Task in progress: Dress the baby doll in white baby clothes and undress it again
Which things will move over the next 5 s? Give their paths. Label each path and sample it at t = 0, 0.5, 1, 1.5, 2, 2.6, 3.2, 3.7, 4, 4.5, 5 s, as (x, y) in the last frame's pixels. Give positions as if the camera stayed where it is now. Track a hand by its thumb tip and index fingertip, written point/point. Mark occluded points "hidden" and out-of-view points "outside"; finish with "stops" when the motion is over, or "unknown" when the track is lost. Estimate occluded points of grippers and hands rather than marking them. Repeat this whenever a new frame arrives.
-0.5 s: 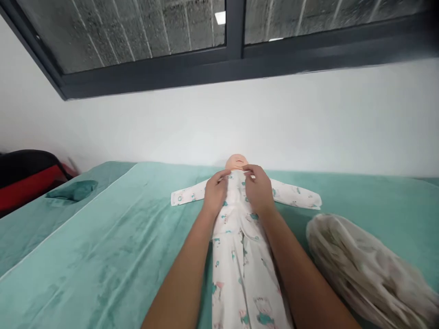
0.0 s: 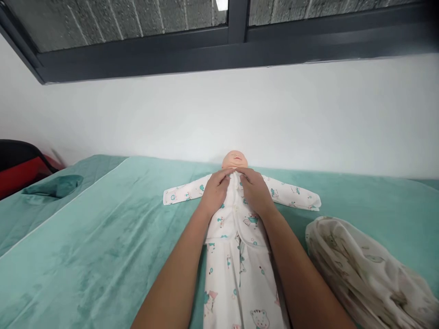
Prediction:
left hand: (228, 178)/(237, 171) (229, 177)/(236, 173) (234, 172)/(237, 173) (233, 174)/(234, 175) (229, 173)/(232, 175) (231, 171)/(232, 171) (229, 171)/(231, 170) (229, 172)/(233, 173) (230, 172)/(233, 173) (229, 189)/(231, 187) (234, 191)/(233, 185)
right hand: (243, 177)/(234, 170) (243, 177)/(234, 169) (246, 176)/(239, 171) (244, 176)/(235, 170) (244, 177)/(234, 172) (243, 179)/(234, 176) (243, 180)/(232, 177) (243, 181)/(232, 178) (245, 179)/(235, 176) (245, 184)/(228, 176) (244, 182)/(236, 184)

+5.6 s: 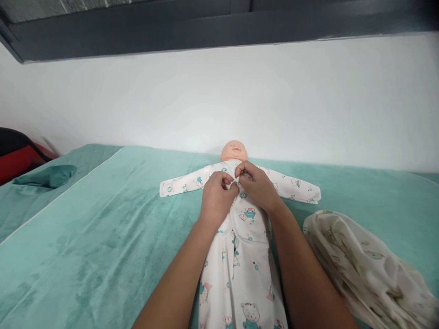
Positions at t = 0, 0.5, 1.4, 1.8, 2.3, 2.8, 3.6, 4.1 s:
left hand: (232, 187)/(233, 185) (233, 184)/(234, 182) (234, 183)/(236, 182) (234, 185)/(235, 182) (234, 184)/(237, 183) (228, 186)/(232, 187) (231, 206)/(235, 207) (232, 207)/(231, 204)
right hand: (243, 180)/(238, 178) (240, 177)/(234, 177) (240, 175)/(234, 174) (240, 175)/(234, 173) (239, 175)/(234, 173) (237, 175)/(230, 176) (238, 203)/(232, 200) (240, 202)/(231, 196)

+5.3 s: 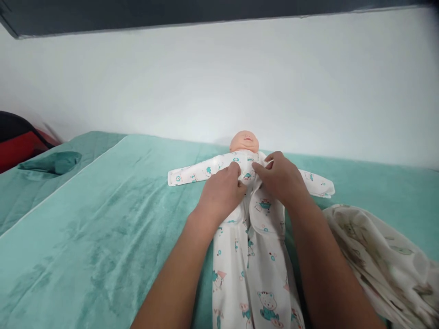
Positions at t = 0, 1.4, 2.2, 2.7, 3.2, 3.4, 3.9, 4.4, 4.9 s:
baby doll: (244, 143) (244, 143) (248, 142) (271, 132) (262, 137) (255, 141) (248, 138) (251, 143) (252, 140)
white printed baby shirt: (255, 194) (206, 195) (205, 192) (212, 189) (203, 191) (203, 191) (203, 191) (285, 188) (299, 195)
left hand: (236, 184)/(239, 180) (203, 164)/(206, 160) (202, 162)/(203, 168) (198, 165)/(200, 173) unknown
right hand: (257, 164)/(264, 162) (248, 166)/(244, 155) (213, 168)/(207, 162) (235, 149)/(231, 154) (229, 152)/(225, 156) (222, 157)/(220, 161) (240, 148)/(234, 148) (289, 171)/(283, 159) (288, 165)/(287, 155)

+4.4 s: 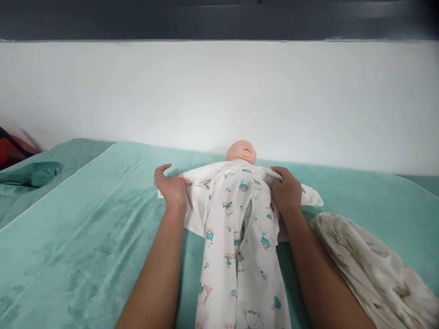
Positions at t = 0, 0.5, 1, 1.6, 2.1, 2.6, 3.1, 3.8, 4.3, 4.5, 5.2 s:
baby doll: (241, 154) (243, 151) (230, 146) (227, 152) (232, 154) stops
white printed baby shirt: (274, 199) (287, 206) (279, 201) (281, 216) stops
white printed baby pants: (240, 249) (240, 249) (240, 249) (240, 249) (238, 258) (241, 271) (241, 280) (237, 291) (236, 307) (236, 300) (249, 326)
left hand: (179, 176)/(173, 165) (269, 182)/(269, 181) (257, 171)/(260, 169) (264, 177)/(263, 175) (230, 180)/(222, 177) (220, 207)/(212, 210) (220, 240)/(211, 233) (224, 285)/(210, 279) outside/(211, 298) outside/(218, 309) outside
right hand: (278, 181)/(272, 169) (277, 176)/(275, 166) (289, 177)/(286, 168) (312, 167)/(314, 163) (237, 179)/(244, 180) (252, 196)/(263, 212) (249, 243)/(264, 250) (262, 282)/(268, 280) outside/(272, 305) outside/(279, 314) outside

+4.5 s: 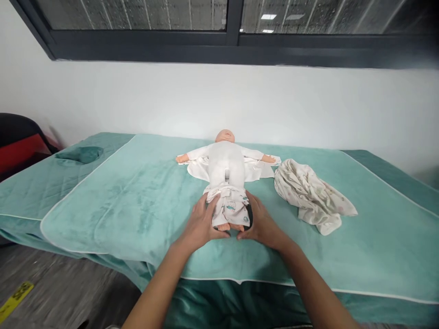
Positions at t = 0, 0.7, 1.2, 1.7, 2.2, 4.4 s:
baby doll: (225, 138) (225, 138) (225, 138) (225, 138) (225, 138) (179, 132)
white printed baby pants: (228, 207) (234, 209) (239, 253) (249, 283) (223, 227) (192, 200)
left hand: (228, 241)/(219, 195) (228, 222)/(228, 199) (215, 277)/(247, 224) (222, 318)/(234, 273) (205, 174)/(180, 177) (163, 158)/(165, 160)
right hand: (237, 238)/(246, 192) (243, 220)/(246, 207) (266, 239)/(256, 224) (303, 286)/(246, 247) (246, 171)/(232, 159) unknown

